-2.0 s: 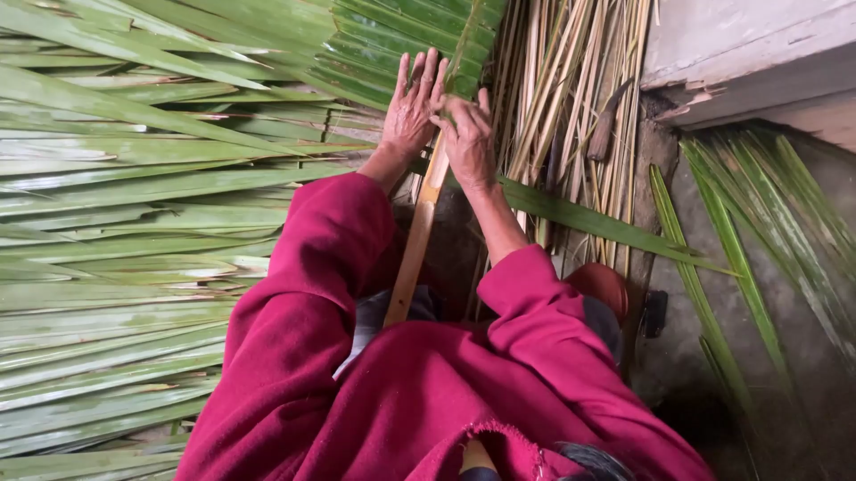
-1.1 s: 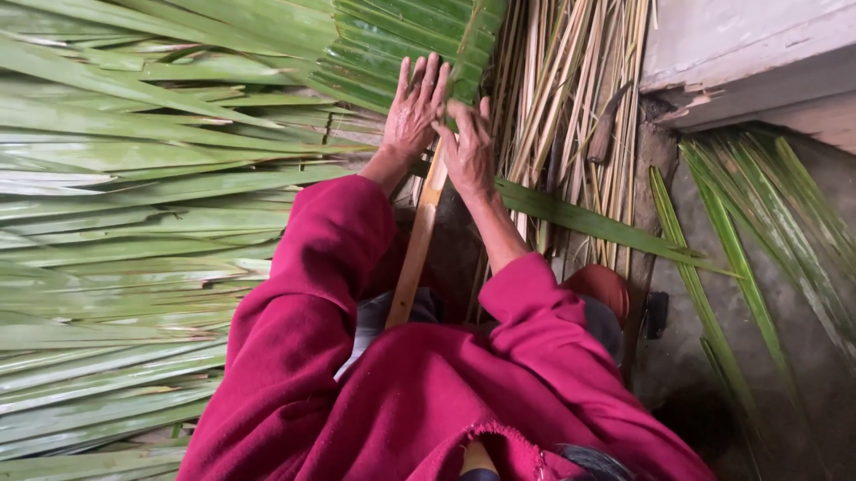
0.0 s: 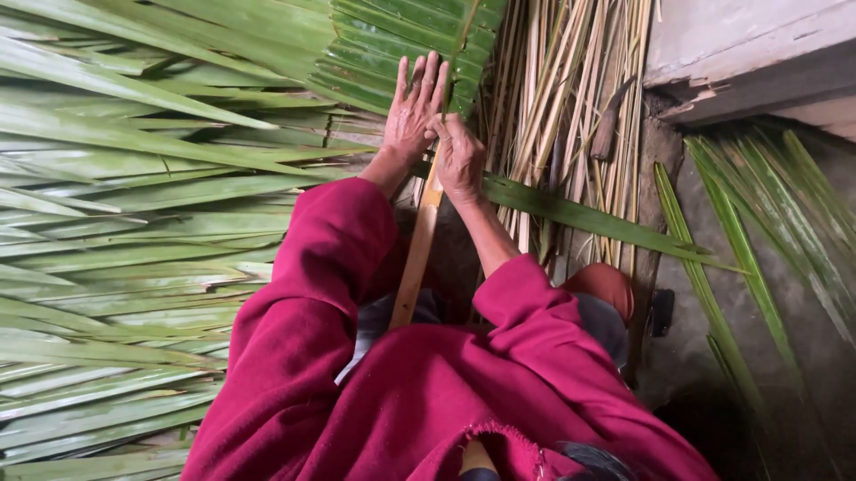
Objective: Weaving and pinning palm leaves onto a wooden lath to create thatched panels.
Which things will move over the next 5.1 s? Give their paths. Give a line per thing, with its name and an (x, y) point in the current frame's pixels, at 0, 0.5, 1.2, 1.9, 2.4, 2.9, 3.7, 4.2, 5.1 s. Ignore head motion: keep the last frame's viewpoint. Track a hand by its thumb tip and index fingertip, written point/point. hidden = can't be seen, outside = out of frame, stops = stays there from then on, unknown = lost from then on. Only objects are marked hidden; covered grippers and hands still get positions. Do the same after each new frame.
palm thatch panel on wooden lath: (435, 37) (439, 40) (438, 38) (442, 38) (478, 19) (421, 6) (432, 11) (429, 16) (395, 20)
thin green stitching strip: (465, 33) (418, 47) (417, 56) (478, 17) stops
left hand: (437, 101)/(445, 62) (435, 98)/(448, 63) (438, 95)/(447, 60) (435, 98)/(448, 61) (473, 82)/(490, 46) (444, 65)/(436, 21) (404, 36)/(414, 40) outside (392, 84)/(386, 103)
right hand: (438, 122)/(434, 118) (423, 149)/(416, 147) (418, 168)/(412, 163) (429, 198)/(430, 201) (466, 182)/(474, 180) (410, 165)/(418, 163) (442, 155)/(426, 157) (448, 156)/(435, 160) (700, 206)/(748, 192)

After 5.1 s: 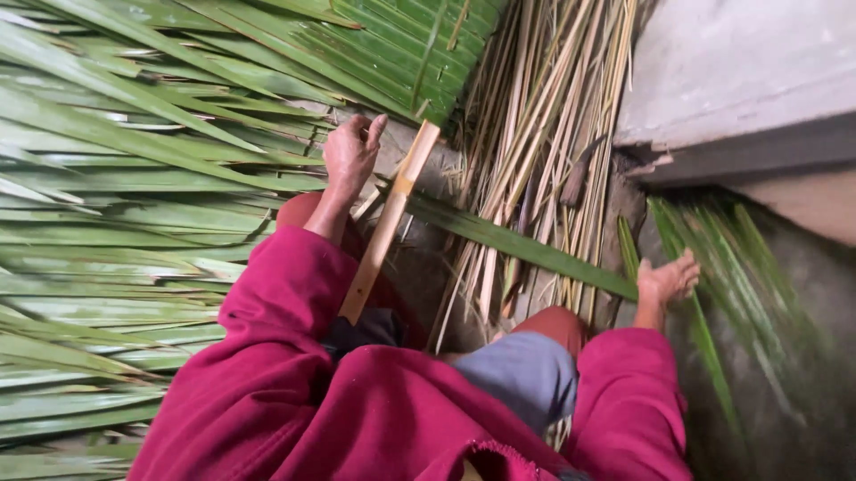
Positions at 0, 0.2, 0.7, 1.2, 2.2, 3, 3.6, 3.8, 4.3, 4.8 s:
thin green stitching strip: (431, 47) (431, 47) (354, 45) (322, 57) (396, 111) stops
small bunch of green palm leaves: (716, 301) (716, 301) (716, 301) (756, 284) (655, 330) (468, 235) (442, 238) (442, 233) (435, 243) (437, 245)
left hand: (384, 116)/(375, 132) (368, 112)/(363, 121) (342, 113)/(339, 115) (341, 109)/(335, 115) (344, 116)/(343, 121) (476, 215)/(469, 204) (478, 167)/(481, 173) (477, 158)/(475, 166) (484, 185)/(476, 186) (480, 190)/(477, 193)
right hand: (646, 260)/(687, 252) (639, 266)/(689, 238) (667, 266)/(714, 235) (698, 256)/(727, 233) (684, 329)/(687, 290) (521, 178)/(539, 163) (492, 235)/(509, 211) (487, 232)/(513, 188) (512, 224)/(529, 204) (527, 224)/(552, 204)

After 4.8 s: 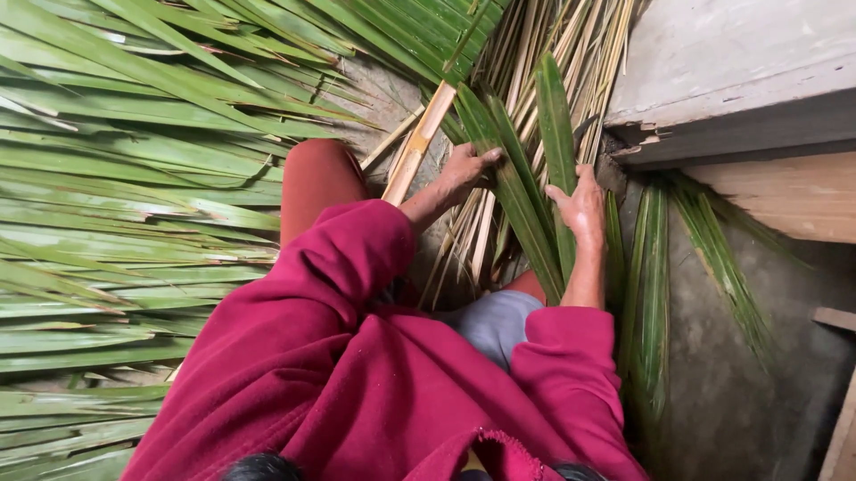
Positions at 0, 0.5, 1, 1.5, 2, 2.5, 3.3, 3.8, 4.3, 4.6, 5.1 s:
small bunch of green palm leaves: (535, 187) (531, 170) (524, 181) (522, 179) (529, 156) (454, 107) (451, 103) (441, 97) (442, 97) (446, 99) (452, 103)
left hand: (506, 150)/(500, 153) (508, 146)/(511, 150) (519, 155)/(511, 149) (524, 151)/(516, 153) (475, 112)/(462, 121) (383, 64)/(387, 70) (391, 54)/(381, 66) (394, 53)/(388, 65) (400, 55)/(398, 58) (418, 56)/(415, 66) (443, 89)/(441, 106)
right hand: (546, 192)/(574, 173) (551, 175)/(556, 163) (539, 179)/(531, 164) (540, 173)/(531, 158) (506, 146)/(509, 114) (457, 129)/(477, 93) (463, 118)/(484, 138) (454, 99)/(476, 127) (448, 89)/(473, 122) stops

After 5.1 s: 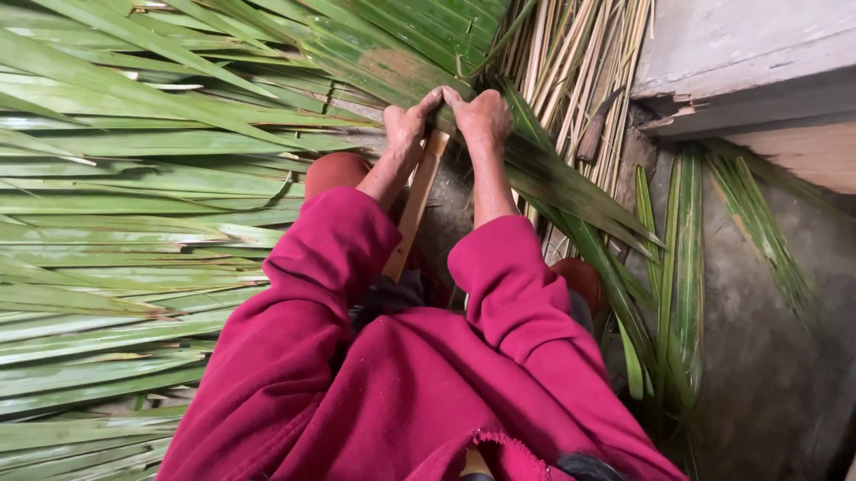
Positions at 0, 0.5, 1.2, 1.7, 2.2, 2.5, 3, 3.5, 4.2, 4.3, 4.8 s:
palm thatch panel on wooden lath: (439, 24) (439, 24) (439, 24) (439, 24) (439, 24) (439, 24) (439, 24) (439, 24) (456, 25) stops
small bunch of green palm leaves: (448, 107) (447, 106) (419, 88) (427, 87) (410, 89) (404, 94) (405, 88) (406, 80) (407, 69) stops
left hand: (436, 94)/(436, 111) (437, 95)/(438, 92) (425, 104)/(408, 129) (421, 71)/(401, 89) (375, 51)/(374, 64) (361, 65)/(366, 86) (360, 59)/(370, 90) (367, 49)/(373, 66) (362, 15)/(370, 45) (360, 18)/(369, 38) (363, 14)/(348, 54)
right hand: (445, 91)/(475, 118) (445, 89)/(469, 120) (461, 96)/(470, 105) (471, 103)/(467, 103) (468, 107)/(477, 112) (467, 105)/(481, 115) (486, 106)/(486, 101) (491, 100)/(490, 96) (478, 79)/(499, 93) (473, 78)/(489, 83) (476, 72)/(470, 71)

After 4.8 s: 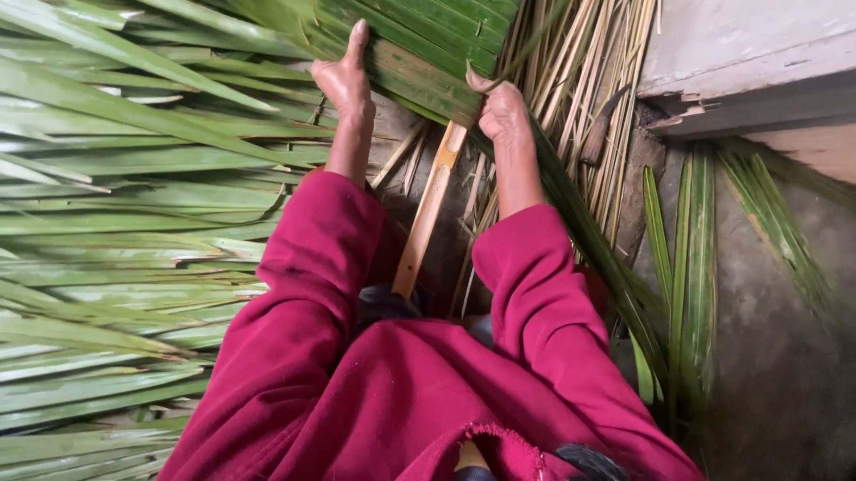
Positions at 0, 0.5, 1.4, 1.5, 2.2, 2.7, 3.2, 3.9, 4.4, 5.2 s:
thin green stitching strip: (538, 33) (538, 33) (538, 33) (538, 33) outside outside (737, 48) (641, 73) (643, 91) (621, 29)
left hand: (361, 24)/(348, 63) (416, 69)/(421, 87) (437, 75)/(437, 86) (439, 75)/(438, 84) (443, 80)/(441, 82) (444, 79)/(443, 81) (442, 76)/(442, 77) (445, 76)/(444, 78) stops
right hand: (475, 76)/(469, 74) (470, 79)/(476, 79) (464, 79)/(470, 81) (466, 80)/(468, 79) outside outside (495, 54)/(498, 51) (488, 56)/(489, 50) (481, 65)/(484, 60) (484, 57)/(480, 60)

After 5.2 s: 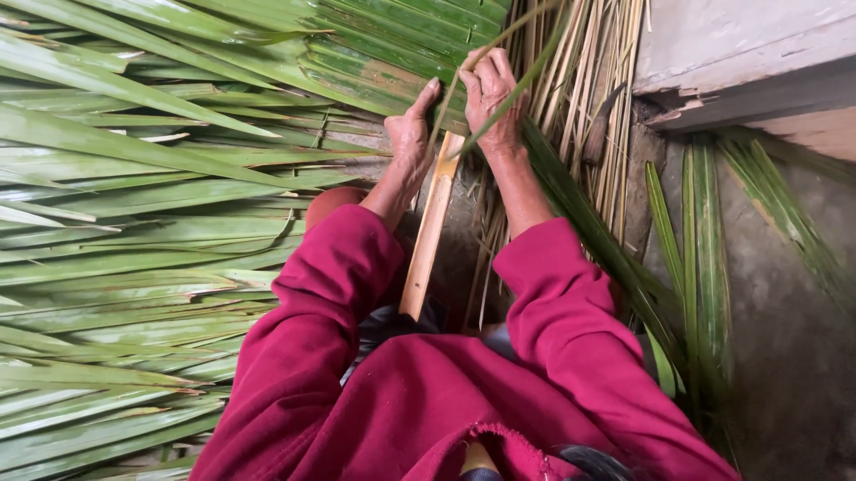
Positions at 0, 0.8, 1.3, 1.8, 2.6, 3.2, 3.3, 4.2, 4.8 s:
palm thatch panel on wooden lath: (428, 43) (422, 34) (423, 34) (423, 37) (420, 44) (412, 51) stops
thin green stitching strip: (555, 33) (485, 15) (483, 10) (496, 19) (530, 37) (517, 58) (534, 44) (507, 51) (463, 41)
small bunch of green palm leaves: (383, 80) (381, 73) (382, 72) (383, 73) (377, 85) (371, 90) (370, 91) stops
left hand: (434, 87)/(435, 92) (431, 73)/(433, 75) (433, 73)/(434, 75) (437, 74)/(439, 80) (425, 91)/(426, 92) (415, 95)/(416, 102) (414, 96)/(416, 103) (422, 110)/(430, 70) (411, 109)/(432, 72)
right hand: (464, 67)/(462, 70) (475, 97)/(464, 90) (494, 110)/(494, 99) (480, 122)/(482, 103) (448, 106)/(455, 101) (448, 105)/(447, 98) (447, 105)/(443, 101) (437, 116)/(438, 110) (472, 119)/(470, 113)

